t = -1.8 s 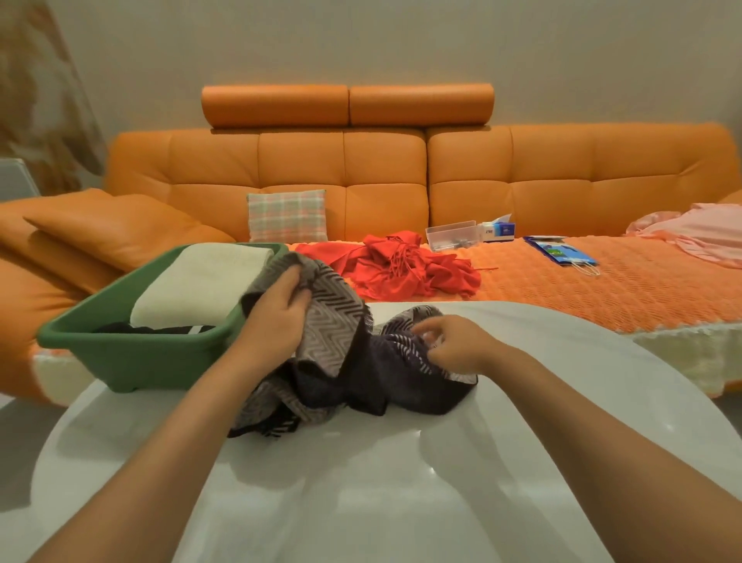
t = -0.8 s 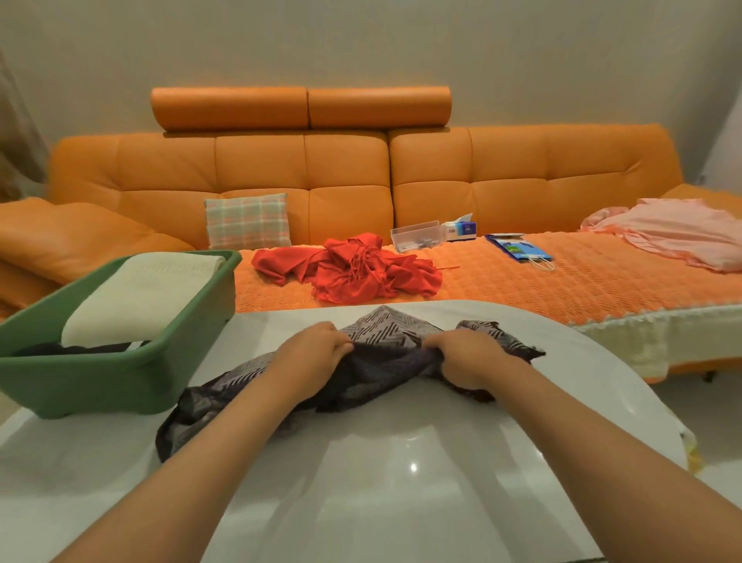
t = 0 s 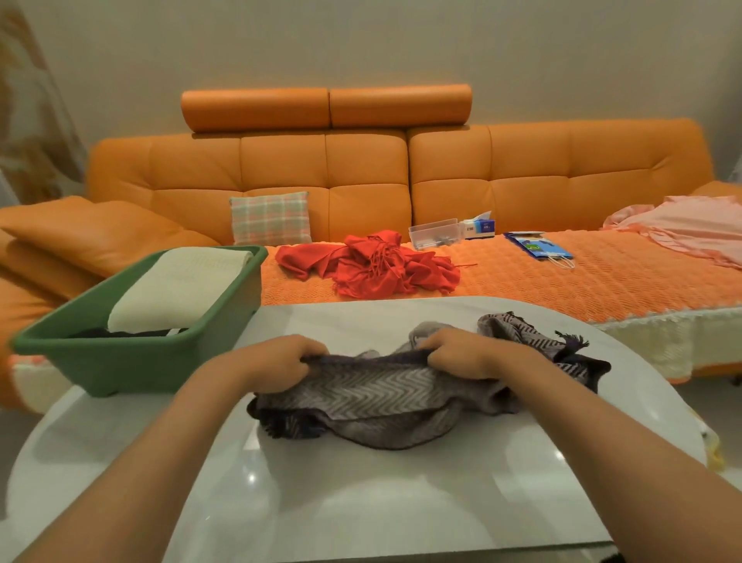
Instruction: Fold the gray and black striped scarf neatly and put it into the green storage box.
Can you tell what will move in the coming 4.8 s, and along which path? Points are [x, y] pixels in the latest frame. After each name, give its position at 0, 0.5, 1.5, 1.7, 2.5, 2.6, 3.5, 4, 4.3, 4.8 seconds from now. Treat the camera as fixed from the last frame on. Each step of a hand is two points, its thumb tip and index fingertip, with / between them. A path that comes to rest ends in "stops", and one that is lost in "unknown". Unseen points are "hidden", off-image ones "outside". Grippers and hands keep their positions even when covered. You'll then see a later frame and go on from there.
gray and black striped scarf: [412, 389] [426, 387] [410, 401] [423, 392] [417, 401] [415, 410] [448, 363] [407, 383] [405, 388] [384, 393]
left hand: [314, 367]/[332, 375] [356, 342]/[360, 322] [330, 394]/[349, 409] [344, 366]/[364, 383] [287, 288]/[281, 268] [286, 308]/[278, 268] [291, 332]/[317, 325] [282, 366]/[291, 360] [287, 362]/[323, 363] [274, 377]/[287, 379]
right hand: [433, 363]/[422, 371] [423, 326]/[407, 294] [409, 372]/[407, 382] [444, 345]/[444, 330] [388, 376]/[375, 347] [387, 409]/[366, 367] [411, 375]/[403, 373] [394, 414]/[406, 406] [407, 399]/[383, 381] [383, 430]/[362, 417]

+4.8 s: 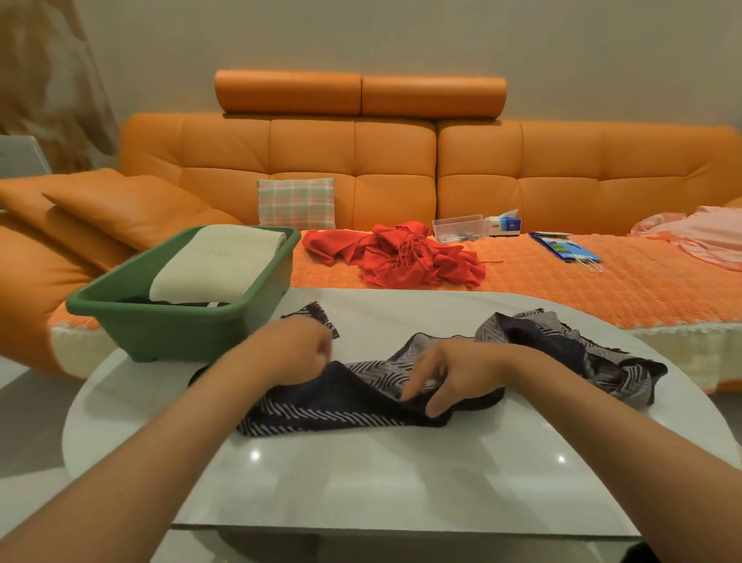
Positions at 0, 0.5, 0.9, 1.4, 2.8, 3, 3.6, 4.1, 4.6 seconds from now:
gray and black striped scarf: [423, 377] [419, 378] [424, 408] [438, 395] [461, 356] [461, 354] [463, 358] [477, 340] [484, 346]
left hand: [315, 354]/[326, 357] [354, 345]/[361, 353] [382, 413]/[370, 439] [418, 396]/[415, 341] [408, 274]/[408, 280] [424, 292]/[424, 281] [342, 334]/[352, 327] [321, 359]/[314, 362] [327, 378]/[339, 379]
right hand: [422, 413]/[401, 399] [417, 415]/[424, 394] [429, 397]/[435, 411] [448, 353]/[455, 334] [481, 300]/[487, 288] [469, 314]/[480, 276] [450, 329]/[441, 319] [417, 359]/[377, 359] [413, 388]/[383, 409]

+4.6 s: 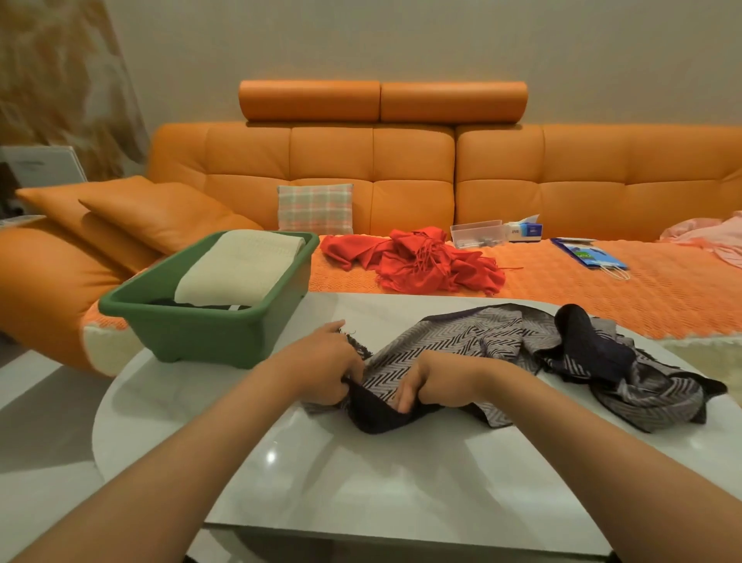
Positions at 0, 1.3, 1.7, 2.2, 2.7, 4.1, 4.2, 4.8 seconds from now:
gray and black striped scarf: [504, 354] [472, 400] [469, 403] [479, 386] [471, 376] [488, 348] [486, 346] [473, 366]
left hand: [344, 382]/[356, 384] [231, 428]/[240, 446] [332, 395]/[348, 379] [339, 408]/[338, 397] [387, 341]/[378, 337] [350, 364]/[364, 366] [333, 366]/[359, 373] [464, 405]/[463, 391]
right hand: [430, 396]/[400, 415] [427, 398]/[429, 393] [386, 400]/[403, 398] [406, 377]/[392, 373] [415, 307]/[412, 310] [426, 386]/[419, 360] [451, 388]/[427, 370] [493, 382]/[487, 355]

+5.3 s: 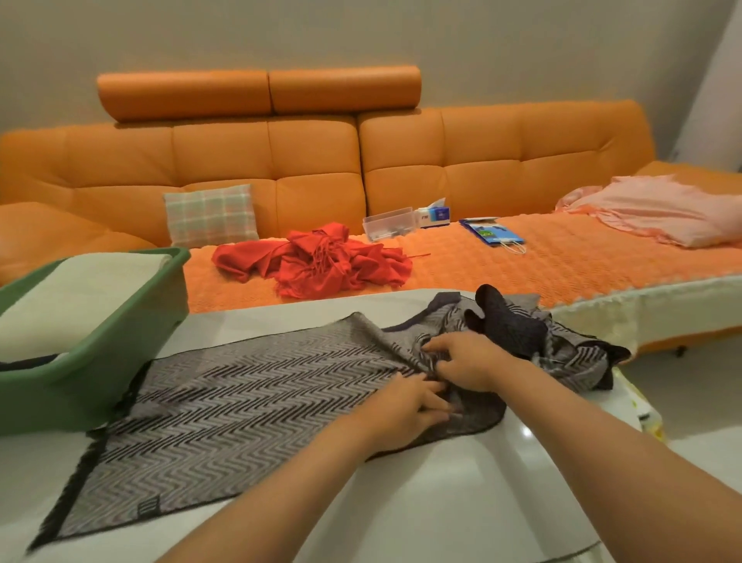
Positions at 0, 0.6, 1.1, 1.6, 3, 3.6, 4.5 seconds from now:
gray and black striped scarf: [365, 383] [385, 390] [355, 393] [354, 389] [417, 382] [423, 377] [428, 380]
left hand: [446, 413]/[456, 409] [401, 373]/[404, 346] [283, 390]/[280, 360] [142, 425]/[107, 419] [328, 424]/[332, 384] [313, 368]/[327, 358] [329, 337]/[339, 338]
right hand: [435, 358]/[419, 347] [437, 336]/[435, 310] [357, 354]/[378, 328] [195, 453]/[204, 406] [391, 389]/[398, 356] [379, 344]/[375, 331] [360, 331]/[360, 317]

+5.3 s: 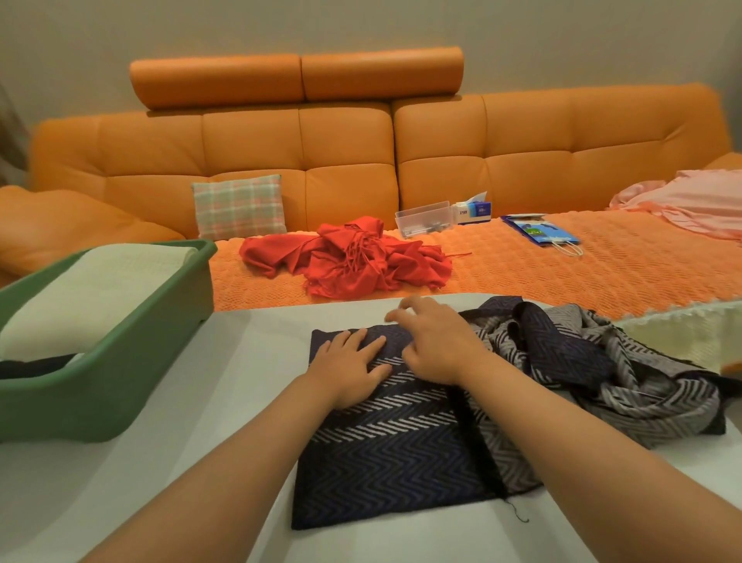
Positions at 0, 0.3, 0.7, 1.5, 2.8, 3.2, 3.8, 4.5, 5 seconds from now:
gray and black striped scarf: [481, 395] [479, 394] [468, 391] [409, 384] [366, 409] [384, 414] [407, 390] [397, 409] [402, 415]
left hand: [389, 364]/[385, 335] [349, 351]/[348, 335] [306, 335]/[305, 337] [231, 349]/[242, 330] [86, 540]/[123, 509] [313, 455]/[328, 457] [402, 419]/[406, 410] [366, 486]/[352, 416] [134, 468]/[134, 446]
right hand: [405, 344]/[387, 314] [413, 347]/[408, 325] [371, 371]/[373, 339] [284, 375]/[294, 341] [263, 485]/[210, 466] [377, 420]/[381, 417] [455, 396]/[451, 402] [362, 473]/[356, 416] [252, 468]/[252, 422]

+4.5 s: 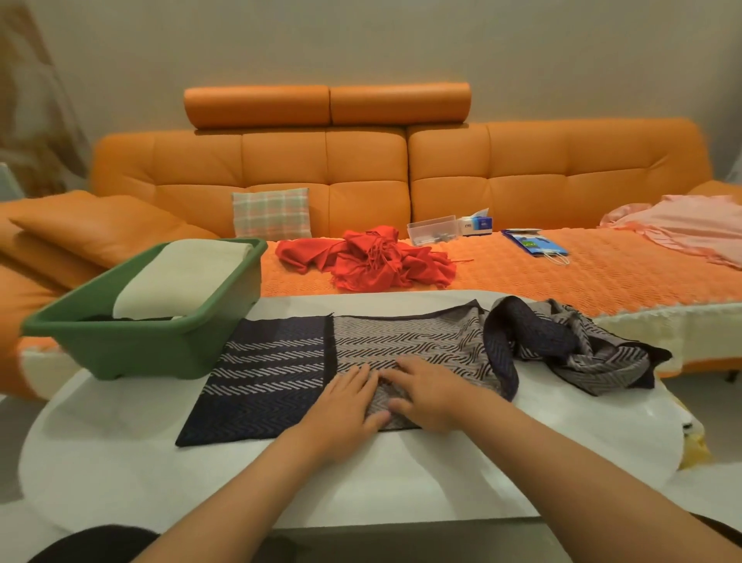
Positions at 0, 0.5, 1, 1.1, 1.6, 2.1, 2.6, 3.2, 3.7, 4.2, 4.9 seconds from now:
gray and black striped scarf: [412, 360] [416, 362] [408, 364] [410, 363] [468, 358] [475, 359] [472, 360] [466, 360] [467, 363] [474, 362] [440, 354]
left hand: [389, 409]/[378, 366] [227, 390]/[223, 378] [218, 386]/[218, 383] [245, 362]/[245, 366] [412, 330]/[414, 335] [387, 419]/[392, 385] [371, 385]/[378, 386] [386, 361]/[393, 349] [407, 369]/[402, 334] [351, 335]/[330, 335] [327, 320]/[343, 300]
right hand: [386, 401]/[381, 367] [311, 391]/[307, 365] [302, 412]/[309, 374] [306, 409]/[313, 372] [421, 316]/[419, 331] [447, 353]/[447, 335] [434, 373]/[430, 336] [455, 326]/[454, 326] [417, 336]/[416, 317] [412, 359]/[406, 336] [367, 353]/[371, 327]

